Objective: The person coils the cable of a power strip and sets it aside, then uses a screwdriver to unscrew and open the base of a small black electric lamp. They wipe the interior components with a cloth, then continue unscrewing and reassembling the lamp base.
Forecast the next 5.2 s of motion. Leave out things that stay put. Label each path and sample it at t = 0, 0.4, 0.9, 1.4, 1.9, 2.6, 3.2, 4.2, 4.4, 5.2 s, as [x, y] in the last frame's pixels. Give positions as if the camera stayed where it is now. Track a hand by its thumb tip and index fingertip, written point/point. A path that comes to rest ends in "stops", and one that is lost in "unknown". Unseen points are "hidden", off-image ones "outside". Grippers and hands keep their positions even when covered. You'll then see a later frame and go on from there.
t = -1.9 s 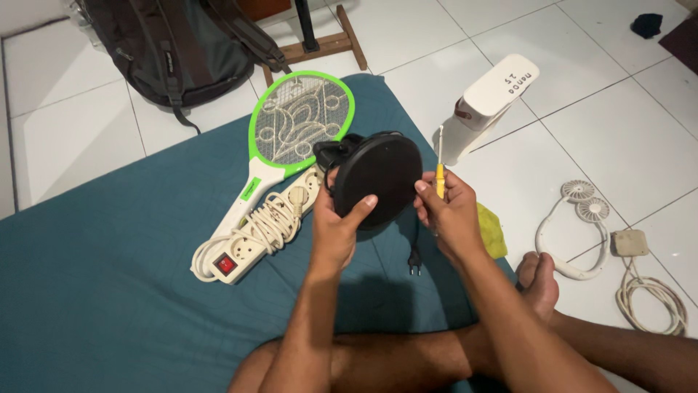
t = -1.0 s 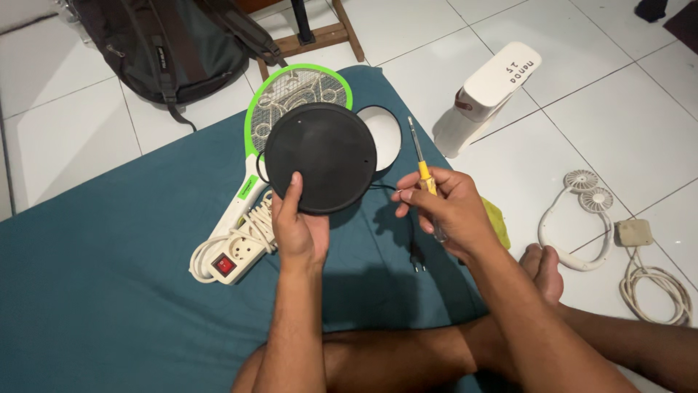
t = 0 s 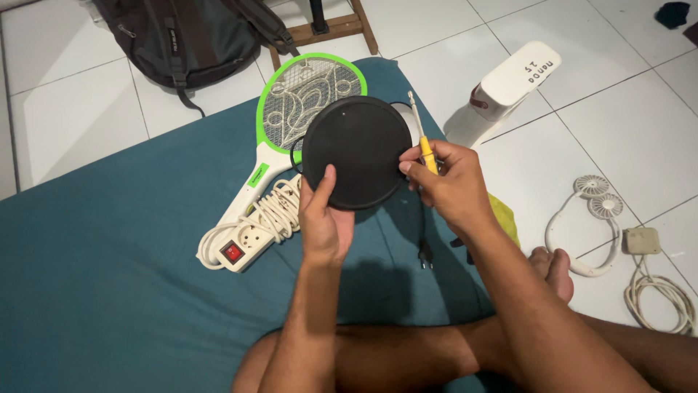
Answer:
small black desk lamp: [357, 152] [355, 151] [357, 150] [365, 156] [362, 150] [378, 157] [389, 163] [385, 162] [382, 161] [379, 162]
yellow-handled screwdriver: [426, 152] [430, 154] [426, 152] [427, 154] [464, 189] [473, 188] [484, 197] [469, 192] [471, 196] [465, 197]
round black lamp base cover: [357, 153] [356, 151] [358, 151] [366, 156] [362, 150] [384, 158] [406, 170] [402, 169] stops
left hand: [329, 170]/[327, 144] [328, 170]/[325, 144] [330, 170]/[328, 143] [339, 172]/[333, 144] [337, 170]/[330, 143] [362, 177]/[350, 149] [388, 189]/[376, 159] stops
right hand: [403, 167]/[403, 161] [406, 164]/[404, 163] [405, 162]/[411, 146] [408, 164]/[409, 154] [474, 208]/[472, 181] [483, 215]/[473, 185] [483, 213]/[487, 181] [476, 198]/[484, 199] [469, 207]/[480, 190] [457, 200]/[454, 201]

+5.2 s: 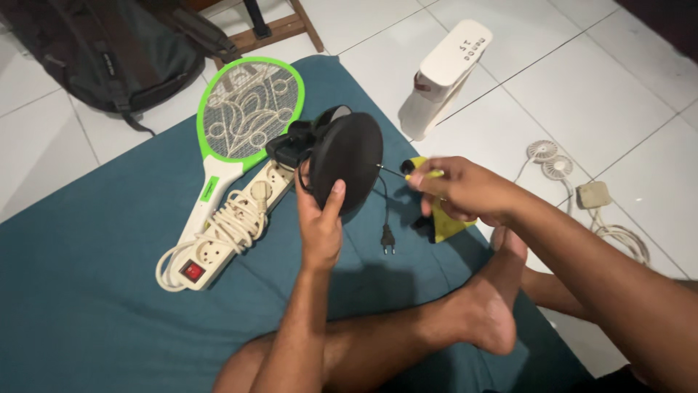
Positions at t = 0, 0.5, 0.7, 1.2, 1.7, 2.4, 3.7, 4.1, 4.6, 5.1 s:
small black desk lamp: [332, 157] [335, 155] [335, 156] [332, 154] [340, 156] [344, 155] [345, 160] [347, 162] stops
yellow-handled screwdriver: [419, 178] [425, 186] [423, 192] [430, 202] [436, 194] [431, 146] [409, 168] stops
round black lamp base cover: [350, 163] [355, 160] [358, 165] [378, 184] [389, 162] [405, 144] [393, 165] [395, 165] [395, 160] [396, 157]
left hand: [342, 183]/[323, 154] [343, 181]/[321, 154] [349, 185]/[321, 152] [322, 183]/[315, 149] [357, 189]/[335, 151] [363, 183]/[341, 154] [383, 203]/[336, 158] [387, 203]/[341, 163] [393, 198]/[341, 167] [396, 195]/[347, 169]
right hand: [411, 182]/[410, 184] [421, 178]/[420, 204] [415, 202]/[427, 215] [425, 216]/[423, 210] [430, 208]/[427, 202] [398, 147]/[410, 149] [387, 181]/[396, 174] [388, 179]/[395, 166] [392, 180]/[398, 168] [394, 179]/[401, 166]

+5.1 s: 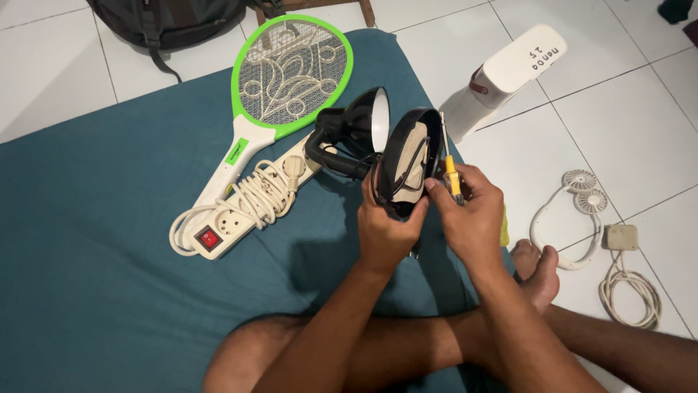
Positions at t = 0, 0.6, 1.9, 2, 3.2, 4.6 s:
small black desk lamp: [387, 153] [368, 151] [363, 149] [374, 142] [379, 163] [345, 152]
yellow-handled screwdriver: [450, 168] [428, 172] [443, 151] [442, 158] [446, 167] [443, 204]
round black lamp base cover: [437, 159] [416, 166] [412, 169] [404, 183] [415, 191] [397, 194]
left hand: [427, 199]/[383, 160] [405, 188]/[336, 152] [401, 192]/[316, 144] [404, 191]/[326, 141] [412, 211]/[394, 177] [383, 184]/[353, 165]
right hand: [429, 181]/[439, 169] [412, 190]/[413, 168] [419, 175]/[432, 139] [419, 176]/[428, 150] [430, 185]/[436, 169] [447, 222]/[446, 198]

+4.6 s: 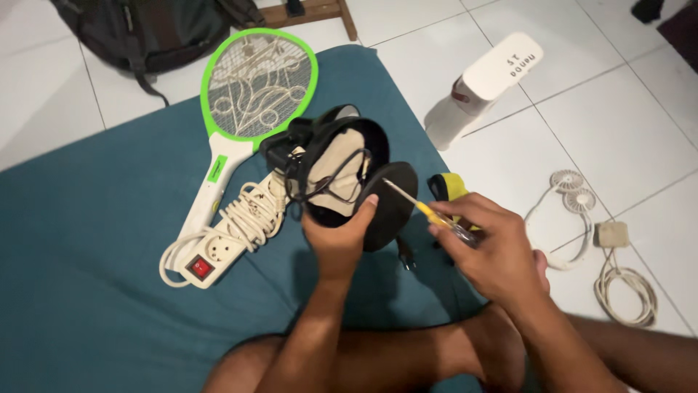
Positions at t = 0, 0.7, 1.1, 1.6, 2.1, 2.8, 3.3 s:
yellow-handled screwdriver: [431, 214] [429, 207] [427, 208] [429, 198] stops
right hand: [436, 232]/[434, 208] [435, 225]/[430, 199] [432, 224]/[428, 199] [429, 211]/[437, 196] [425, 209]/[430, 200] [434, 209]/[434, 194] [429, 213]/[428, 190]

